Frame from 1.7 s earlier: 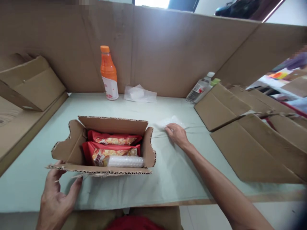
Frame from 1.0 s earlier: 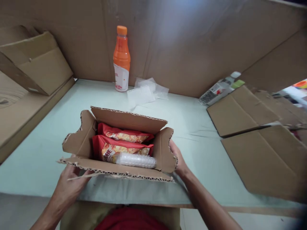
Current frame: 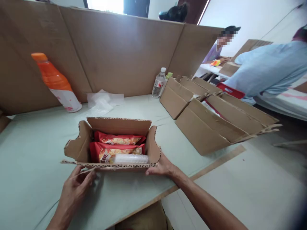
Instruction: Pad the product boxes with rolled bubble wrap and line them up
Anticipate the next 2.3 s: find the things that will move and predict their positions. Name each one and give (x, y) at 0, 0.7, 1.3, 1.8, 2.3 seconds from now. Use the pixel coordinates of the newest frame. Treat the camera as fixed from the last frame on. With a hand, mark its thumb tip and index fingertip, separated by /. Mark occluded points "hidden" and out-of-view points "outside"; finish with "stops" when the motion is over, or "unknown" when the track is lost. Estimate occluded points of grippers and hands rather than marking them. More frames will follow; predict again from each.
cardboard box with two red snack bags: (115, 146) (159, 105) (165, 100) stops
left hand: (95, 169)/(91, 167) (154, 119)/(149, 109) (158, 121)/(157, 112) (129, 165)/(135, 156) (8, 149)/(14, 137)
right hand: (145, 175)/(148, 135) (160, 122)/(177, 110) (162, 131)/(161, 128) (154, 132)/(153, 127) (113, 138)/(113, 129)

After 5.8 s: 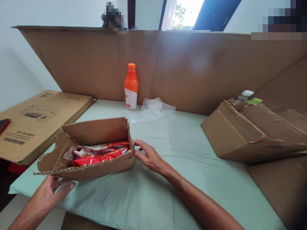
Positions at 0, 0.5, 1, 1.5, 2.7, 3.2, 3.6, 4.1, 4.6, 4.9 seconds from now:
cardboard box with red and white snack bags: (91, 152) (125, 138) (123, 139) (121, 139) (118, 138) (119, 139) (121, 139) (122, 139) (124, 138) (125, 141)
clear bubble wrap sheet: (145, 116) (145, 116) (155, 113) (169, 137) (165, 150) (165, 150) (165, 150) hidden hidden hidden
long bubble wrap sheet: (164, 109) (164, 109) (164, 109) (164, 109) (164, 109) (160, 110) (160, 110) (168, 146) (168, 154) (168, 161)
left hand: (72, 179)/(71, 166) (113, 154)/(108, 150) unknown
right hand: (136, 151)/(131, 142) (156, 140)/(150, 138) (158, 117)/(159, 113) (177, 147)/(180, 146) (179, 144)/(177, 145) (173, 118)/(171, 119) (177, 114)/(175, 114) (177, 152)/(177, 155) (175, 164)/(175, 167) (171, 190)/(170, 191)

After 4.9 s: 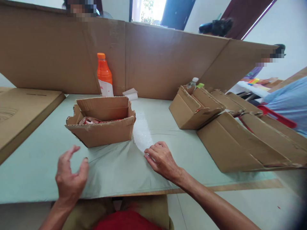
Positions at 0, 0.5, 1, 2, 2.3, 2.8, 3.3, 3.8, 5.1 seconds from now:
long bubble wrap sheet: (142, 133) (142, 134) (145, 130) (141, 129) (141, 129) (141, 128) (145, 145) (144, 145) (144, 159)
left hand: (87, 157)/(77, 144) (139, 157)/(143, 156) (140, 143)/(140, 143) (133, 151)/(142, 146) (117, 133)/(122, 118) (113, 142)/(121, 130) (139, 162)/(145, 145) (137, 153)/(134, 141) (134, 158)/(134, 148)
right hand: (146, 154)/(146, 155) (146, 162)/(144, 157) (157, 142)/(155, 143) (148, 146)/(143, 138) (147, 141)/(141, 136) (150, 137)/(143, 133) (154, 158)/(144, 150) (151, 153)/(148, 143) (148, 157)/(143, 151)

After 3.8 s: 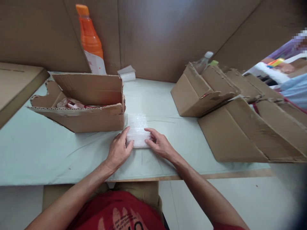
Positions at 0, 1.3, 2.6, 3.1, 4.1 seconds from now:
cardboard box with red and white snack bags: (82, 105) (82, 105) (82, 105) (82, 105) (90, 102)
long bubble wrap sheet: (138, 133) (137, 149) (128, 158) (125, 163) (87, 93)
left hand: (131, 140)/(129, 128) (127, 146)/(129, 135) (125, 161)/(126, 140) (119, 170)/(131, 157) (64, 119)/(65, 109)
right hand: (147, 140)/(144, 130) (143, 145)/(138, 139) (134, 163)/(136, 140) (131, 167)/(129, 142) (104, 93)/(99, 91)

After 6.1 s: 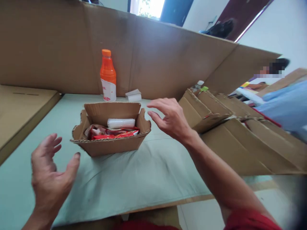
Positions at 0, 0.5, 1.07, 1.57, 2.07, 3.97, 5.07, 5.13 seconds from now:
cardboard box with red and white snack bags: (113, 131) (119, 126) (148, 156) (214, 161) (231, 155) (247, 155) stops
long bubble wrap sheet: (121, 123) (128, 121) (156, 149) (216, 159) (233, 157) (231, 147) (191, 166) (195, 165)
small bubble wrap roll: hidden hidden hidden (255, 136) (255, 136) (255, 136) (253, 136) (278, 136)
left hand: (80, 153)/(53, 134) (108, 142)/(101, 131) (119, 166)/(113, 161) (182, 166)/(169, 145) (202, 170)/(200, 149) (188, 195)/(192, 191) (194, 162)/(184, 150) (200, 160)/(187, 148)
right hand: (147, 115)/(144, 112) (145, 143)/(143, 132) (167, 195)/(177, 153) (208, 186)/(241, 178) unknown

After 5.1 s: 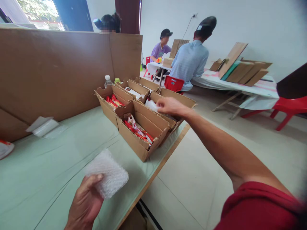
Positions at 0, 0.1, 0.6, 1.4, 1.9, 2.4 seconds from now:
long bubble wrap sheet: (107, 174) (106, 173) (79, 187) (81, 184) (57, 181) (6, 143)
small bubble wrap roll: (152, 105) (159, 99) (73, 168) (71, 174) (53, 168) (10, 138)
loosely folded bubble wrap piece: hidden hidden hidden (172, 81) (90, 161) (33, 128)
left hand: (101, 171)/(100, 159) (98, 170)/(98, 157) (74, 173)/(74, 156) (70, 176)/(74, 161) (49, 175)/(52, 167) (38, 146)/(12, 144)
right hand: (159, 101)/(160, 106) (163, 98)/(163, 99) (159, 91)/(157, 92) (171, 76)/(172, 77) (90, 157)/(88, 151) (143, 89)/(140, 90)

